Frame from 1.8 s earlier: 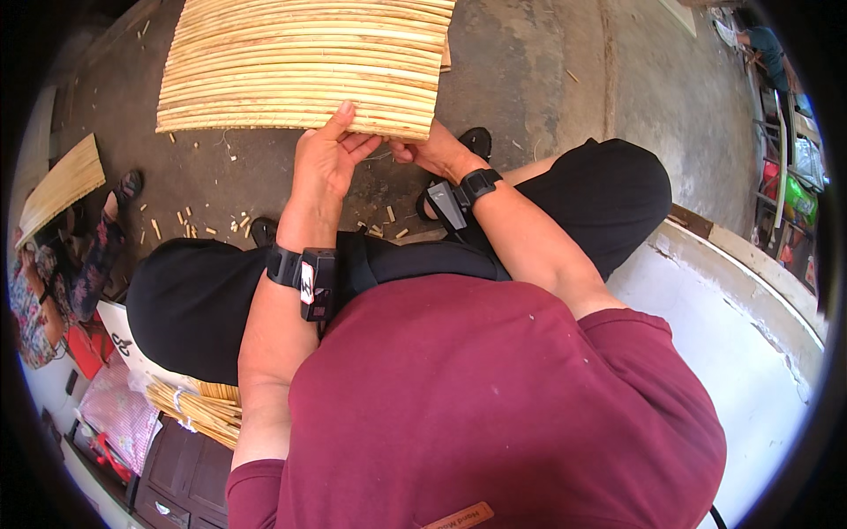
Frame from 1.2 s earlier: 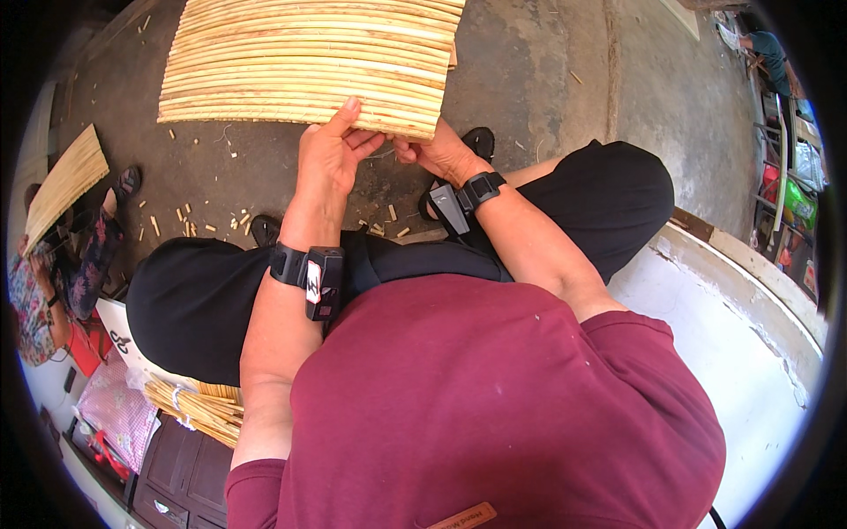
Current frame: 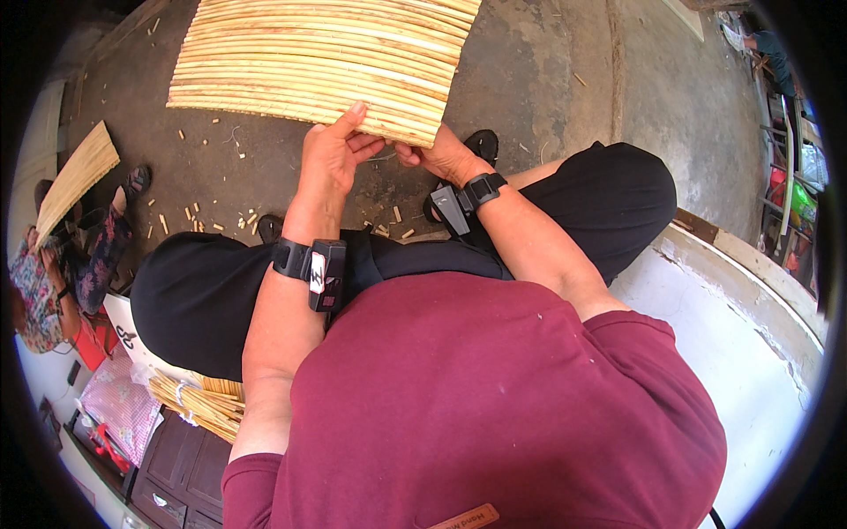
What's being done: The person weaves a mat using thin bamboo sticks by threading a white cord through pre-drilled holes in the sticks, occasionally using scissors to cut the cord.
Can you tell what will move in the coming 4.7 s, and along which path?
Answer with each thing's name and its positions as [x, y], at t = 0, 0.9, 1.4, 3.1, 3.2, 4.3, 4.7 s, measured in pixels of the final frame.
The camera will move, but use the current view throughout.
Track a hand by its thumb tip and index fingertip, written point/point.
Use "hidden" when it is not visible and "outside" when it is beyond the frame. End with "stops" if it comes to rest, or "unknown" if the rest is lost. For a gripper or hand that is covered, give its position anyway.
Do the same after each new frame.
bamboo stick mat: [326, 60] [327, 57] [329, 54] [388, 28] stops
white cord: [381, 157] [377, 159] [382, 159] hidden hidden [304, 152] [306, 154]
left hand: [360, 104]/[363, 104] [359, 103]/[361, 104] [355, 104]/[360, 101] [326, 133]/[342, 124] [328, 133]/[342, 123] [353, 132]/[348, 121] [351, 127]/[344, 123]
right hand: [394, 117]/[389, 127] [391, 120]/[387, 129] [414, 119]/[405, 115] [350, 116]/[345, 113] [350, 117]/[345, 113] [345, 116]/[342, 111] [336, 123]/[337, 117]

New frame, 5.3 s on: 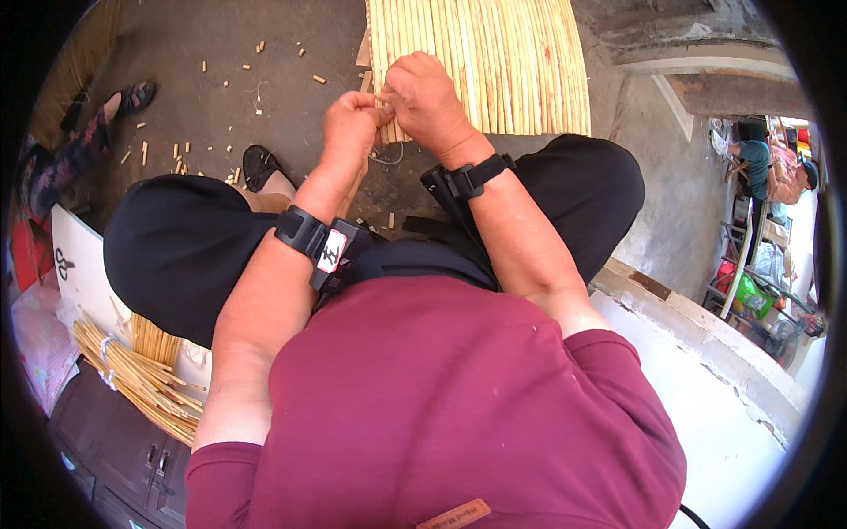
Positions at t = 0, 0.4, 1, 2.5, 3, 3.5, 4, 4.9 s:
bamboo stick mat: [476, 50] [480, 52] [479, 49] [676, 95] [684, 99] [684, 105] [673, 76] [485, 57]
white cord: [390, 159] [386, 159] [384, 156] [551, 144] [591, 164] [636, 152] [675, 143] hidden
long metal needle: hidden hidden hidden [668, 162] [682, 161] [696, 160] [710, 159] hidden
left hand: [386, 107]/[382, 102] [389, 100]/[383, 96] [380, 95]/[378, 93] [617, 208]/[663, 168] [663, 230]/[706, 199] unknown
right hand: [389, 93]/[397, 90] [394, 85]/[403, 85] [401, 86]/[402, 73] [693, 201]/[699, 181] [688, 204]/[692, 183] [691, 209]/[693, 187] [652, 165]/[664, 142] [376, 119]/[372, 74]

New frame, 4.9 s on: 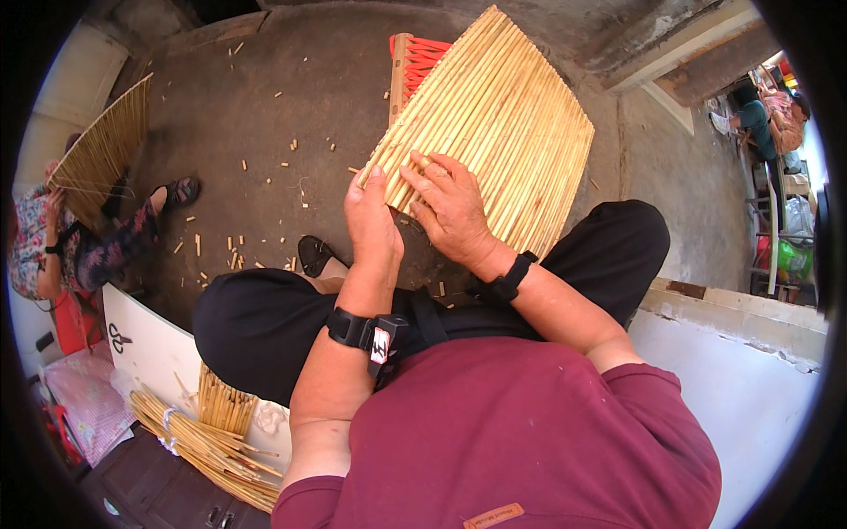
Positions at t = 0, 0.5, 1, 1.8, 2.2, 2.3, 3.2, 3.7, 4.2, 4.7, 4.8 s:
bamboo stick mat: [492, 135] [494, 132] [496, 128] [499, 123] [499, 129] [500, 125] [492, 132] [485, 126] [471, 118] [552, 184] [543, 186]
white cord: hidden hidden hidden hidden hidden [316, 169] [391, 157] [392, 171] [417, 220] [486, 227] [490, 227]
left hand: [374, 166]/[381, 156] [366, 163]/[381, 158] [367, 163]/[381, 161] [362, 167]/[372, 168] [359, 172]/[367, 171] [355, 175]/[362, 173] [355, 165]/[364, 164] [358, 164]/[368, 162] [345, 136]/[355, 130] [447, 207]/[453, 188] [444, 202]/[446, 181]
right hand: [417, 206]/[407, 169] [419, 204]/[410, 174] [394, 157]/[400, 154] [387, 163]/[392, 158] [369, 166]/[374, 164] [336, 146]/[345, 141] [419, 154]/[422, 152] [397, 151]/[400, 158] [482, 193]/[476, 187] [506, 219]/[513, 222] [507, 232]/[512, 234]

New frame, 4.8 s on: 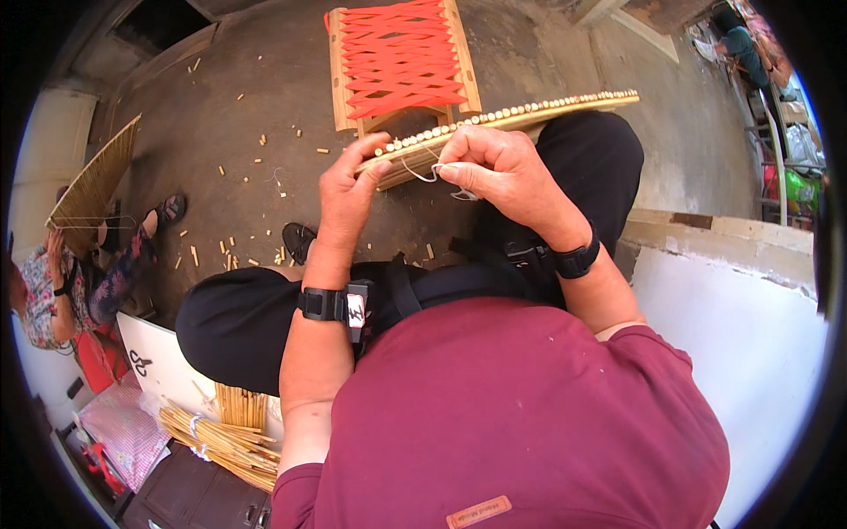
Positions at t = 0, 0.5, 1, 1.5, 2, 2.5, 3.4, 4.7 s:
bamboo stick mat: [492, 124] [461, 116] [459, 118] [483, 163] [476, 154] [484, 136] [470, 127] [466, 120]
white cord: [423, 176] [420, 193] [417, 206] [423, 207] [428, 208] [433, 208] [442, 211] [433, 202]
long metal needle: hidden [430, 157] [413, 148] hidden hidden hidden [431, 164] [421, 154]
left hand: [389, 162]/[387, 142] [369, 120]/[368, 107] [365, 127]/[367, 117] [423, 255]/[420, 208] [417, 248]/[417, 198] [388, 181]/[395, 157] [369, 148]/[374, 132] [370, 143]/[376, 127]
right hand: [443, 178]/[451, 179] [454, 171]/[447, 165] [436, 162]/[422, 140] [463, 209]/[445, 200] [447, 211]/[427, 196] [478, 220]/[459, 217] [451, 181]/[437, 163] [433, 173]/[425, 154]

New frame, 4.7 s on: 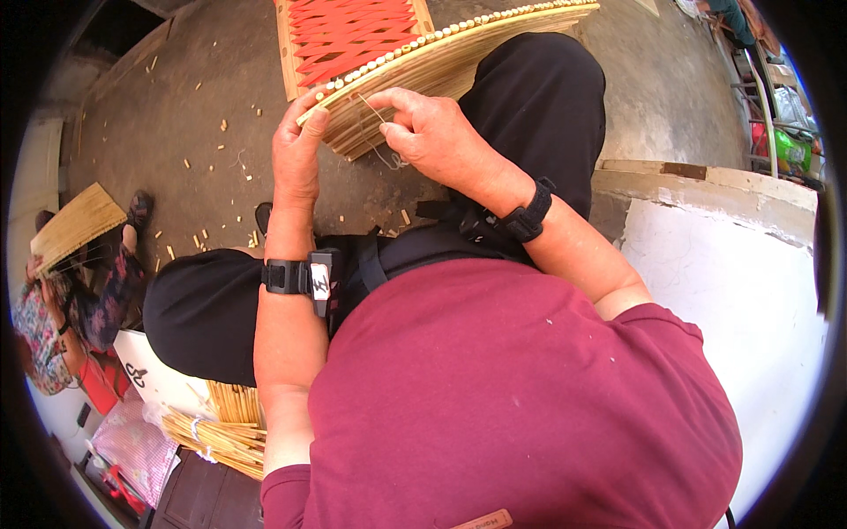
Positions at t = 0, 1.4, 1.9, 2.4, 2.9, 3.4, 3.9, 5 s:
bamboo stick mat: [423, 69] [410, 82] [397, 49] [398, 53] [375, 46] [366, 39] [392, 89] [415, 81]
white cord: [392, 161] [355, 136] [353, 128] outside [315, 119] [319, 119] [431, 63] [356, 123]
left hand: [316, 106]/[325, 89] [284, 102]/[298, 94] [240, 131]/[263, 108] [261, 137]/[283, 120] [257, 128]/[277, 113] [223, 114]/[243, 100] [277, 99]/[292, 94] [297, 95]/[310, 91]
right hand: [388, 129]/[379, 109] [393, 137]/[395, 138] [417, 120]/[414, 122] unknown

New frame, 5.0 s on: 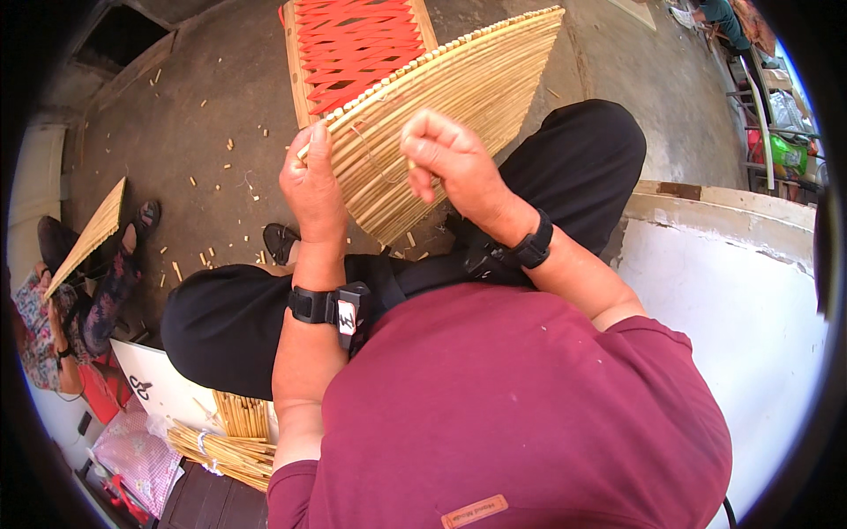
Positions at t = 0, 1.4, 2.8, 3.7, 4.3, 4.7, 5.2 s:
bamboo stick mat: [430, 116] [441, 117] [483, 93] [484, 115] [486, 116] [496, 111] [496, 114]
white cord: [377, 161] [379, 147] [455, 153] [449, 182] [455, 191] [456, 191] [485, 185]
left hand: [316, 128]/[328, 122] [337, 123]/[349, 121] [397, 165]/[392, 143] [434, 190]/[421, 162] [439, 193]/[428, 164] [436, 190]/[428, 160] [436, 170]/[443, 163]
right hand: [413, 134]/[412, 148] [417, 141]/[410, 153] [473, 147]/[461, 154] [481, 173]/[479, 191] [481, 177]/[482, 192] [501, 170]/[496, 185] [500, 164]/[494, 176]

